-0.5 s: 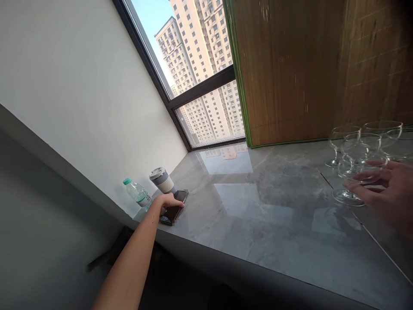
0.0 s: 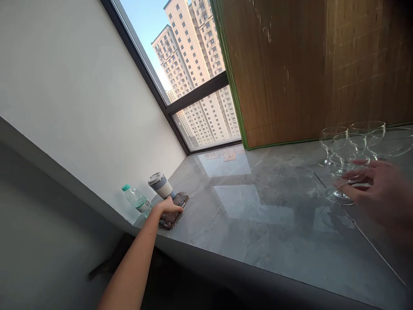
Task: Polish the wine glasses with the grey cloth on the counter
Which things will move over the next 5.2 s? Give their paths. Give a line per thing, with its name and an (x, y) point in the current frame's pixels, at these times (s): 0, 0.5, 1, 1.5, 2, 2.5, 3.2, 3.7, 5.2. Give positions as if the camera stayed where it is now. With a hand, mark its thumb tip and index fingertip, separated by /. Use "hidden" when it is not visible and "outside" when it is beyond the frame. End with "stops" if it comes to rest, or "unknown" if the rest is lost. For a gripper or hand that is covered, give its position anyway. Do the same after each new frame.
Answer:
smartphone: (174, 211) (173, 212) (175, 200) stops
clear wine glass: (338, 173) (329, 174) (321, 176) (309, 175) (267, 163) (256, 164) (256, 159) (257, 159) (262, 162)
clear wine glass: (357, 155) (357, 155) (357, 155) (357, 155) (357, 155) (357, 155) (318, 157) (286, 163) (270, 171)
clear wine glass: (330, 146) (330, 146) (330, 146) (330, 146) (330, 146) (330, 146) (310, 143) (280, 150) (264, 153)
left hand: (182, 210)/(173, 203) (181, 209)/(173, 206) (242, 194)/(233, 177) (310, 187)/(315, 181) (276, 168)/(275, 171) (257, 167)/(259, 170) (256, 168)/(258, 169) (255, 168)/(253, 160) (268, 171)/(264, 156)

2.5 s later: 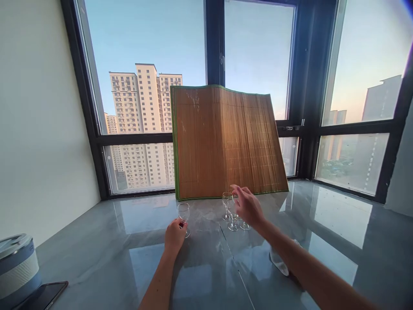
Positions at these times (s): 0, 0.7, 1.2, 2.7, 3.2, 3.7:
clear wine glass: (185, 219) (186, 214) (186, 214) (190, 217) (191, 216) (192, 214)
clear wine glass: (232, 214) (223, 215) (206, 219) (195, 228) stops
clear wine glass: (226, 205) (220, 203) (203, 206) (192, 208) (191, 208) (192, 204)
left hand: (185, 223)/(186, 227) (184, 224)/(186, 225) (183, 224)/(183, 214) (193, 228)/(192, 211) unknown
right hand: (238, 202)/(229, 188) (225, 199)/(215, 191) (208, 203)/(199, 193) (189, 221)/(187, 190) (187, 219)/(187, 190) (210, 189)/(202, 179)

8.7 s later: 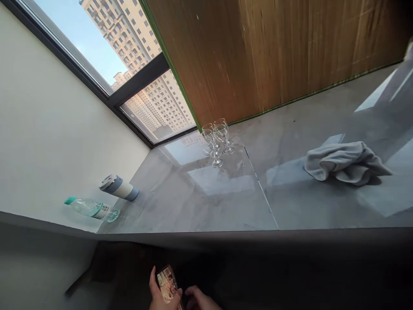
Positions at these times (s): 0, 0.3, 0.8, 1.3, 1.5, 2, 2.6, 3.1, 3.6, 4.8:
smartphone: (169, 288) (191, 285) (208, 287) stops
left hand: (177, 282)/(159, 267) (191, 269)/(179, 257) (196, 271)/(194, 256) (197, 272)/(190, 253) (196, 272)/(193, 256) (195, 271)/(193, 257) (194, 270)/(194, 257) (195, 270)/(194, 257) (195, 270)/(194, 257) (197, 266)/(194, 260)
right hand: outside/(182, 299) outside/(189, 286) outside/(206, 280) outside/(208, 278) outside/(209, 284) stops

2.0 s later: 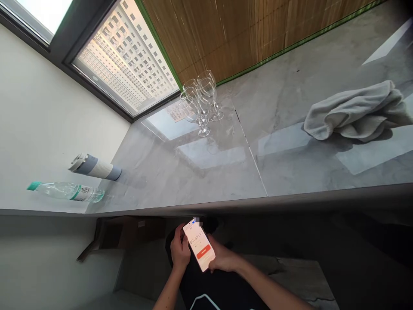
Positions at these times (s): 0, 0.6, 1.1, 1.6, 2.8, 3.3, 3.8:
right hand: (209, 272)/(200, 243) (209, 271)/(201, 244) (208, 271)/(201, 244) (207, 271)/(201, 243) (207, 271)/(201, 245) (206, 265)/(200, 245) (204, 266)/(198, 244)

